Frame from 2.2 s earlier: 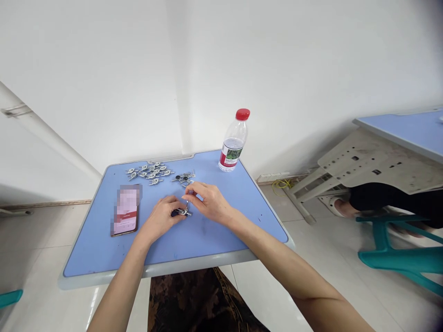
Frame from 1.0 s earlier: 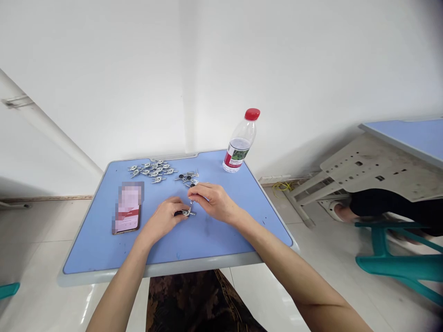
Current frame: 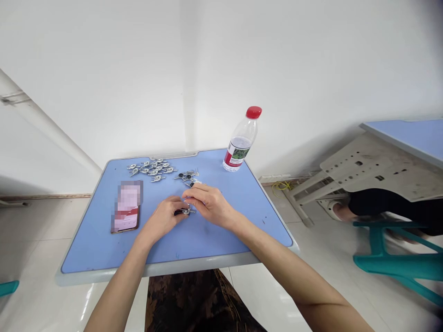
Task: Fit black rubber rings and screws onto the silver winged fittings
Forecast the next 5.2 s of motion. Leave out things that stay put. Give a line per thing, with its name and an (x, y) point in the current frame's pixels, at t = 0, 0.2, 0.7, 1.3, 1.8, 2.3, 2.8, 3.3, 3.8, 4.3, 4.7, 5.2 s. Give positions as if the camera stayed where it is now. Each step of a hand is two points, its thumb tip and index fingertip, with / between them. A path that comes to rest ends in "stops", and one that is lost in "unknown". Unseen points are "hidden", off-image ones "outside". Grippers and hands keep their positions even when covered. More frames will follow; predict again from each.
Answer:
silver winged fitting with black core: (185, 211) (186, 211) (185, 212) (185, 211) (184, 211) (184, 211) (186, 213) (186, 212) (187, 214) (188, 214) (185, 209) (168, 189)
left hand: (186, 213)/(192, 211) (187, 214)/(193, 210) (186, 213)/(193, 210) (186, 214)/(192, 215) (185, 212)/(188, 213) (186, 213)/(190, 215) (185, 215)/(193, 211) (186, 215)/(193, 212) (188, 216)/(195, 215) (188, 216)/(194, 216) (186, 211)/(191, 207) (168, 190)/(172, 184)
right hand: (189, 197)/(183, 200) (190, 195)/(186, 199) (191, 195)/(186, 196) (186, 200)/(180, 201) (183, 204)/(177, 207) (185, 200)/(183, 205) (194, 192)/(192, 196) (194, 192)/(192, 196) (189, 198)/(184, 201) (190, 197)/(187, 203) (197, 190)/(193, 191) (211, 173)/(208, 175)

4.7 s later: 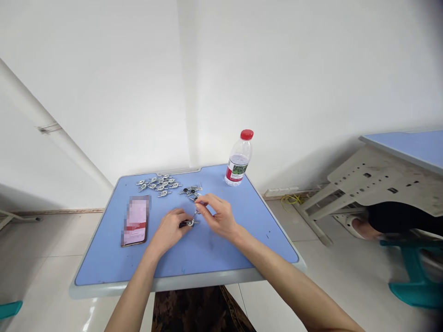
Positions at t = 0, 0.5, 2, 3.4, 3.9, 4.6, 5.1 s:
silver winged fitting with black core: (190, 223) (173, 203) hidden hidden hidden hidden hidden
silver winged fitting with black core: hidden hidden (185, 191) (193, 227) stops
left hand: (191, 225)/(195, 221) (174, 205)/(176, 199) (182, 195)/(188, 189) (175, 207)/(186, 197) (187, 200)/(202, 189) (178, 195)/(187, 183) (181, 210)/(187, 207)
right hand: (199, 204)/(196, 206) (212, 189)/(209, 190) (212, 190)/(208, 191) (229, 182)/(221, 180) (219, 189)/(208, 186) (214, 191)/(206, 190) (212, 193)/(211, 195)

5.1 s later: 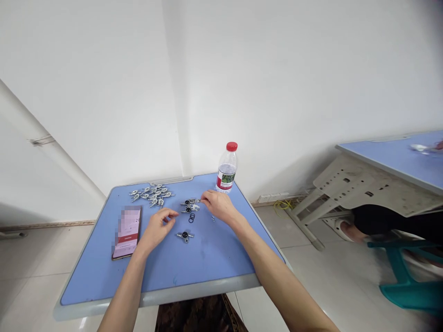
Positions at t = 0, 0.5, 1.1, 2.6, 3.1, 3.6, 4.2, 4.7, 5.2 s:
flat silver winged plate: (199, 200) (187, 232) (186, 234) (186, 235) (186, 235) hidden hidden hidden hidden
left hand: (173, 219)/(179, 216) (185, 238)/(187, 234) (185, 236)/(188, 235) (172, 229)/(180, 224) (168, 221)/(173, 221) (173, 224)/(180, 224) stops
right hand: (203, 201)/(203, 203) (193, 230)/(195, 233) (192, 235)/(194, 235) (214, 209)/(211, 213) (200, 215)/(200, 215) (194, 217)/(192, 217) (196, 215)/(197, 217) (201, 208)/(200, 213) (216, 205)/(214, 210)

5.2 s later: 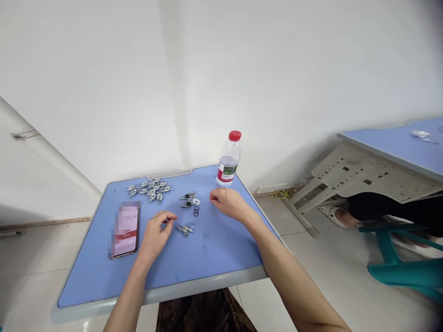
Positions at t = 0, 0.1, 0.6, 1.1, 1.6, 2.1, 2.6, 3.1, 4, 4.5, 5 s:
black rubber ring: (196, 214) (196, 214) (196, 214) (196, 212) (185, 220) (188, 223) (189, 228) (187, 228) hidden hidden hidden
left hand: (171, 220)/(177, 220) (171, 220)/(177, 220) (171, 220)/(177, 219) (171, 219)/(177, 219) (184, 223)/(185, 227) (185, 226)/(187, 230) (183, 231)/(189, 228) stops
right hand: (217, 199)/(214, 203) (218, 199)/(215, 203) (200, 210)/(197, 206) (199, 211)/(197, 213) (189, 217)/(189, 221) (195, 221)/(193, 226) (198, 223)/(196, 229) (192, 224)/(190, 227) (206, 200)/(200, 201) (202, 215)/(199, 220) (198, 228)/(196, 233)

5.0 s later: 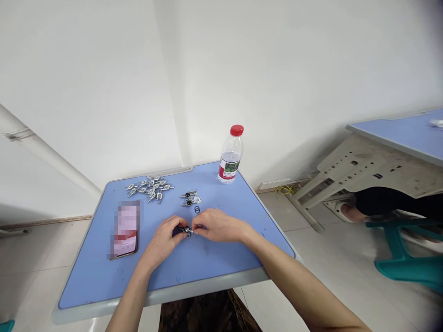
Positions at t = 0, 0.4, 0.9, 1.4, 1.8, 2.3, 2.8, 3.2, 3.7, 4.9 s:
flat silver winged plate: hidden (196, 200) (196, 200) (197, 198) (197, 198) (188, 205) (182, 219) (182, 221) (183, 217) (189, 226)
left hand: (186, 233)/(189, 229) (183, 233)/(188, 224) (182, 231)/(187, 221) (183, 230)/(187, 220) (182, 230)/(187, 221) (179, 218)/(181, 216) (180, 218)/(180, 222) (180, 219)/(181, 219) (181, 221)/(184, 209) (181, 229)/(191, 224)
right hand: (199, 227)/(197, 234) (201, 201)/(198, 197) (201, 201)/(200, 198) (198, 201)/(198, 196) (200, 200)/(198, 196) (192, 204)/(190, 206) (187, 217)/(183, 218) (186, 222)/(183, 223) (186, 217)/(187, 220) (197, 227)/(195, 232)

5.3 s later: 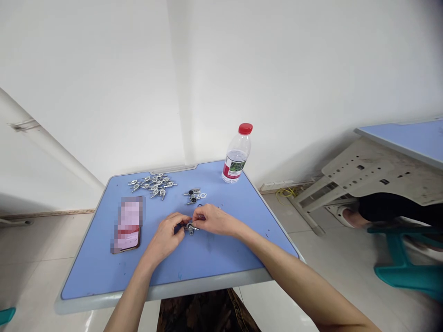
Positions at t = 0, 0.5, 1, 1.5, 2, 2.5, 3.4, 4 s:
silver winged fitting with black core: (190, 228) (188, 226) (189, 225) (191, 230) (197, 237) (193, 230) (197, 234) (196, 233)
flat silver winged plate: (191, 225) (189, 225) (191, 224) (193, 229) (199, 238) (196, 231) (199, 235) (197, 235)
left hand: (182, 229)/(195, 223) (189, 227)/(192, 224) (190, 228)/(191, 222) (190, 231)/(192, 230) (197, 239)/(201, 238) (193, 233)/(197, 231) (197, 237)/(201, 234) (194, 236)/(199, 234)
right hand: (197, 223)/(197, 227) (194, 221)/(197, 226) (201, 222)/(200, 227) (205, 224)/(203, 229) (211, 199)/(210, 204) (211, 193)/(211, 197) (215, 185)/(214, 189) (220, 196)/(218, 199)

